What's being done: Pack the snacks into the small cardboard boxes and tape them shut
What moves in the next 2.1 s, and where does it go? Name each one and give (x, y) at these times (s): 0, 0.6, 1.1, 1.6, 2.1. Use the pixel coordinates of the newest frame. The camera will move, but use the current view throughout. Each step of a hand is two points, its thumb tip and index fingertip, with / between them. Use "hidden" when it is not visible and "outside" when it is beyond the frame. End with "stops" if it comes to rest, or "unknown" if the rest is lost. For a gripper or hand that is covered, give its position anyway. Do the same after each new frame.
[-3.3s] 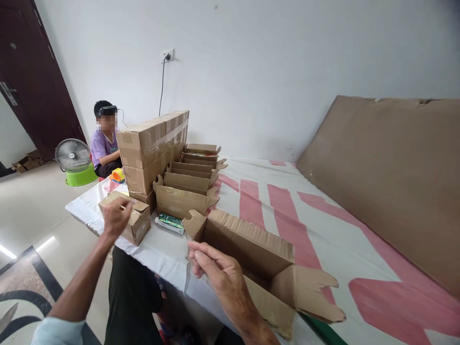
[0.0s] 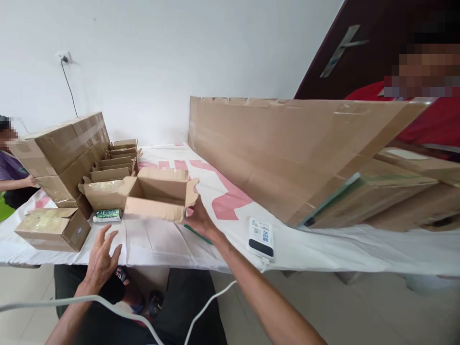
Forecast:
open small cardboard box: (160, 196) (164, 190) (161, 189) (163, 183) (167, 182)
green snack pack: (107, 216) (107, 216) (109, 214) (113, 203) (118, 185)
open small cardboard box: (106, 194) (106, 194) (106, 194) (114, 183) (119, 169)
open small cardboard box: (114, 172) (114, 172) (114, 172) (118, 162) (122, 154)
left hand: (119, 246)/(120, 234) (125, 245)/(129, 237) (115, 222)/(113, 223) (119, 209)/(117, 211) (124, 191)/(122, 191)
right hand: (173, 217)/(180, 192) (175, 202)/(176, 184) (171, 200)/(170, 186) (173, 195)/(174, 181) (175, 193)/(176, 184)

